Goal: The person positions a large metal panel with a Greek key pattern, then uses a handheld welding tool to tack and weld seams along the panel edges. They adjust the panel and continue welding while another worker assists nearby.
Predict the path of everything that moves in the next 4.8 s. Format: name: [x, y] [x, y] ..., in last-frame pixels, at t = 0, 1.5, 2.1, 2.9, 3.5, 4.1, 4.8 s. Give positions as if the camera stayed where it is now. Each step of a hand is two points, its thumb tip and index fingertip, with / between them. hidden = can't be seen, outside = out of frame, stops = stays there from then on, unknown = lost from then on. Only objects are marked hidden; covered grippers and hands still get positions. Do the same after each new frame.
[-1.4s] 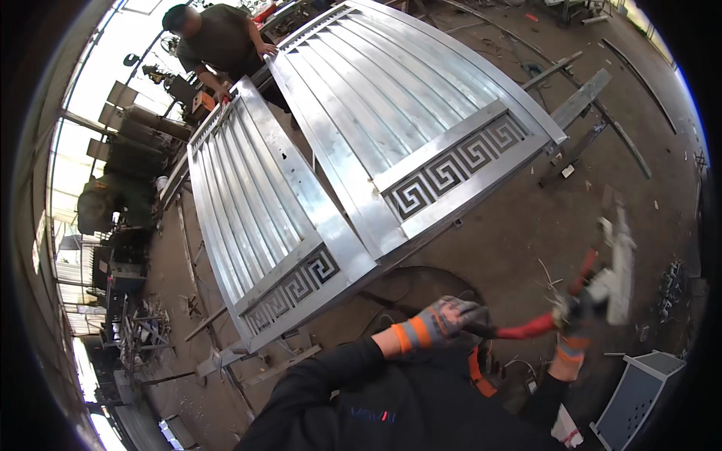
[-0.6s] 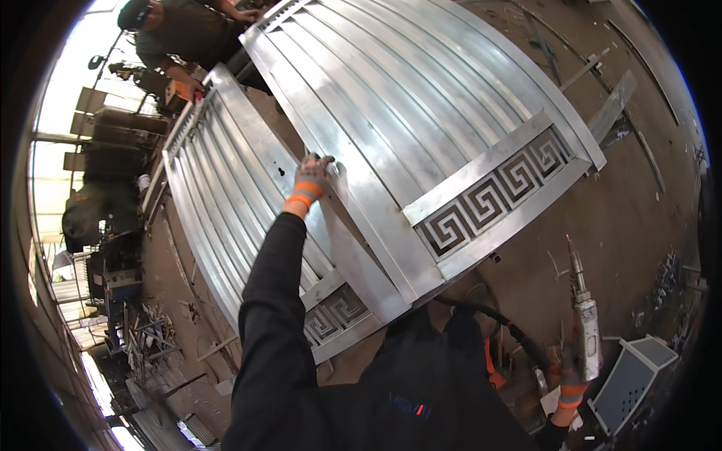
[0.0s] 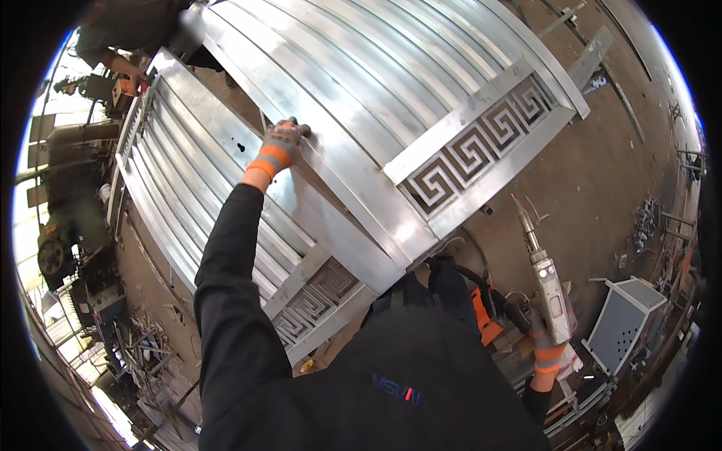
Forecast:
handheld laser welding gun: [548, 288] [540, 284] [485, 259] [483, 282] [494, 310] [488, 295] [472, 277]
metal gate panel with Greek key pattern: [378, 85] [380, 58] [379, 80] [392, 81] [398, 105] [409, 173] [400, 195]
left hand: [302, 146]/[312, 134] [341, 200]/[328, 189] [309, 139]/[307, 154] [317, 154]/[305, 151] [361, 212]/[337, 213] [393, 256]/[383, 242] [397, 253]/[386, 243]
right hand: [535, 307]/[553, 285] [532, 301]/[542, 286] [470, 283]/[488, 244] [476, 294]/[486, 274] [484, 320]/[497, 288] [484, 313]/[479, 277] [469, 295]/[459, 262]

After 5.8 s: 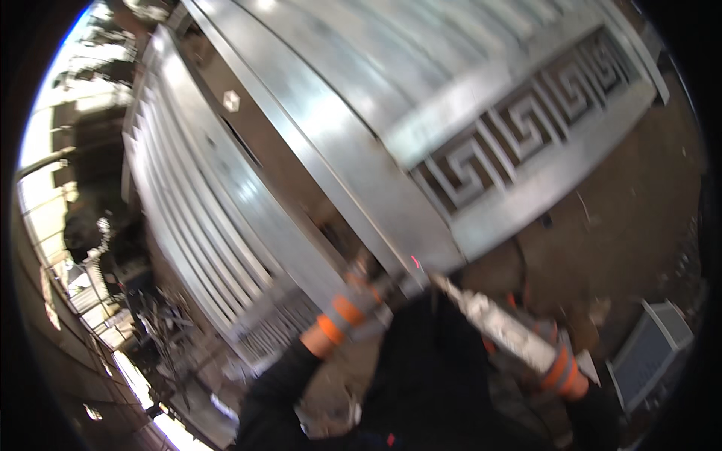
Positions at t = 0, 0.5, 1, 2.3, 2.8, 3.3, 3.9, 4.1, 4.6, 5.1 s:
handheld laser welding gun: [502, 327] [504, 325] [508, 323] [512, 329] [513, 332] [515, 335] [526, 346] [558, 347] hidden [364, 4]
metal gate panel with Greek key pattern: [400, 73] [428, 163] [429, 181] [429, 188] [432, 189] [435, 190] [429, 192] [406, 161] [392, 41] [384, 20]
left hand: [402, 275]/[390, 243] [401, 275]/[394, 251] [400, 277]/[393, 252] [377, 288]/[386, 268] [374, 285]/[380, 265] [372, 282]/[374, 256] [398, 271]/[389, 255] [399, 271]/[386, 252] [273, 105]/[275, 106] [301, 112]/[281, 106]
right hand: [494, 359]/[491, 310] [494, 355]/[490, 304] [497, 353]/[489, 306] [523, 324]/[496, 321] [516, 345]/[499, 316] [510, 363]/[504, 314] [513, 373]/[517, 317] [544, 376]/[555, 327] unknown

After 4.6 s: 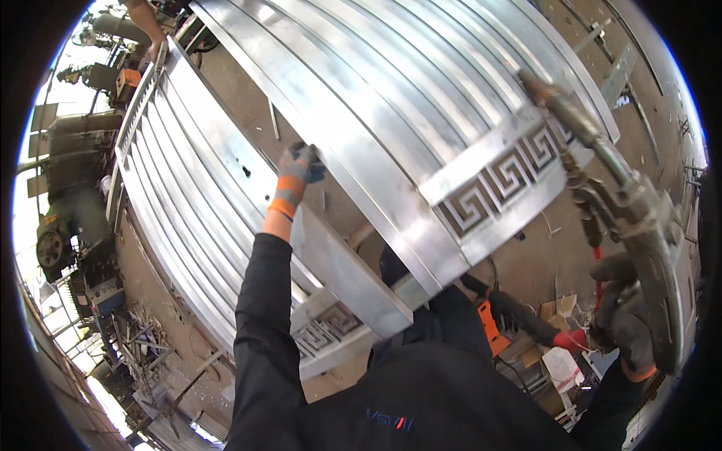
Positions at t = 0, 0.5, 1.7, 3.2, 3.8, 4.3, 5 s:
handheld laser welding gun: [645, 231] [447, 116] [432, 96] [377, 116] [383, 125] stops
metal gate panel with Greek key pattern: [412, 101] [400, 76] [419, 104] [397, 105] [390, 103] [402, 110] [404, 113]
left hand: [311, 146]/[305, 144] [325, 150]/[302, 142] [311, 137]/[308, 134] [306, 132]/[310, 144] [308, 134]/[310, 148] [303, 169]/[310, 149] [301, 170]/[308, 148]
right hand: [592, 298]/[598, 234] [441, 154]/[438, 135] [421, 144]/[412, 114] [370, 137]/[368, 129] [381, 155]/[375, 139] [379, 154]/[372, 140] [388, 156]/[379, 141]

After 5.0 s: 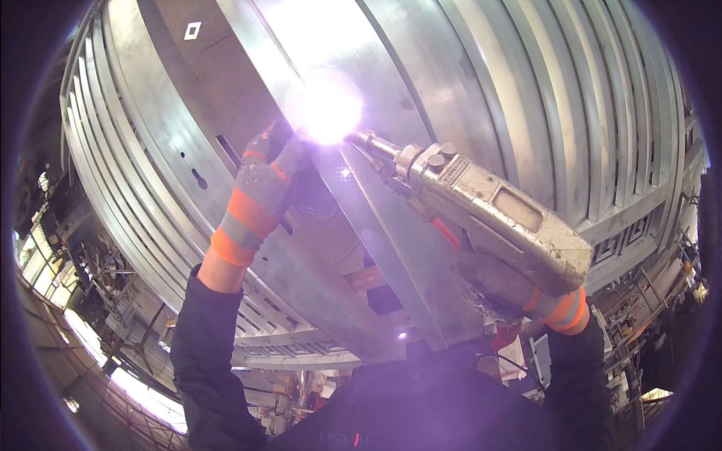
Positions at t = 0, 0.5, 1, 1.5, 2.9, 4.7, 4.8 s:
handheld laser welding gun: [491, 210] [491, 214] [492, 219] [493, 225] [492, 233] [564, 429] [564, 431]
metal gate panel with Greek key pattern: [485, 124] [486, 127] [487, 132] [488, 137] [485, 144] [540, 14] [537, 11]
left hand: [290, 172]/[306, 135] [290, 171]/[305, 138] [295, 170]/[302, 139] [301, 162]/[301, 139] [306, 134]/[306, 133] [412, 218]/[412, 211] [415, 215]/[414, 208]
right hand: [475, 291]/[465, 237] [476, 290]/[466, 234] [484, 296]/[471, 240] [483, 293]/[471, 235] [478, 288]/[470, 241] [540, 444]/[561, 417] [537, 446]/[561, 419]

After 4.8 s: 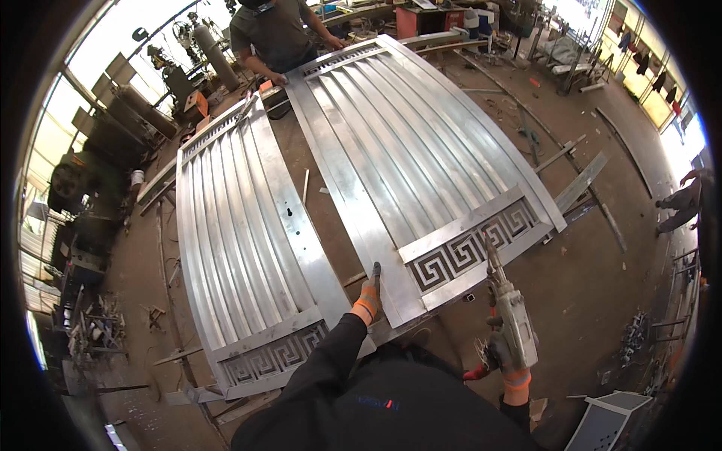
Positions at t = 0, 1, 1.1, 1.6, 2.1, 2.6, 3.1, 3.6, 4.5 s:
handheld laser welding gun: [512, 313] [609, 295] [615, 292] [658, 236] [660, 193] [657, 210] [675, 229] [676, 225] [672, 224]
metal gate panel with Greek key pattern: [413, 160] [475, 150] [493, 154] [558, 137] [624, 108] [626, 114] [652, 158] [634, 177] [625, 197]
left hand: [378, 263]/[382, 275] [400, 230]/[389, 210] [415, 225]/[404, 204] [544, 153]/[539, 132] [639, 113]/[648, 94] [641, 99]/[642, 81] [663, 125]/[658, 90] [654, 136]/[621, 108] [627, 154]/[636, 142]
right hand: [497, 338]/[504, 312] [595, 316]/[597, 301] [603, 309]/[604, 294] [645, 244]/[643, 236] [653, 201]/[647, 197] [649, 218]/[649, 212] [665, 245]/[666, 227] [670, 248]/[665, 229] [665, 240]/[655, 224]

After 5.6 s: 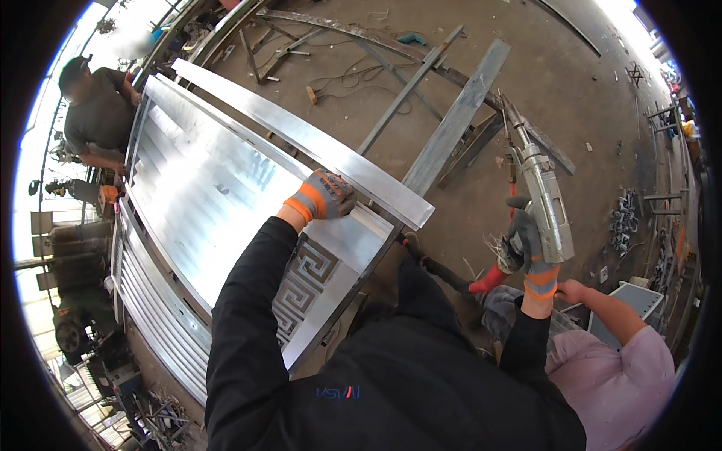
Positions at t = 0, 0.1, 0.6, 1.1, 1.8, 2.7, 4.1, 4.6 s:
handheld laser welding gun: [543, 194] [541, 194] [538, 189] [538, 185] [531, 190] [498, 202] [424, 316] [386, 413]
long silver metal post: [305, 133] [305, 133] [305, 133] [305, 133] [305, 133] [305, 133] [358, 115] [326, 204]
left hand: [350, 198]/[340, 197] [349, 201]/[341, 200] [355, 211]/[348, 208] [353, 220]/[353, 209] [346, 212]/[353, 203] [357, 218]/[358, 209] [392, 138]/[384, 150] [316, 351]/[351, 331]
right hand: [517, 215]/[523, 193] [517, 216]/[524, 193] [535, 209]/[531, 188] [544, 209]/[532, 185] [553, 214]/[518, 189] [515, 208]/[485, 192] [428, 326]/[435, 301] [385, 418]/[391, 407]

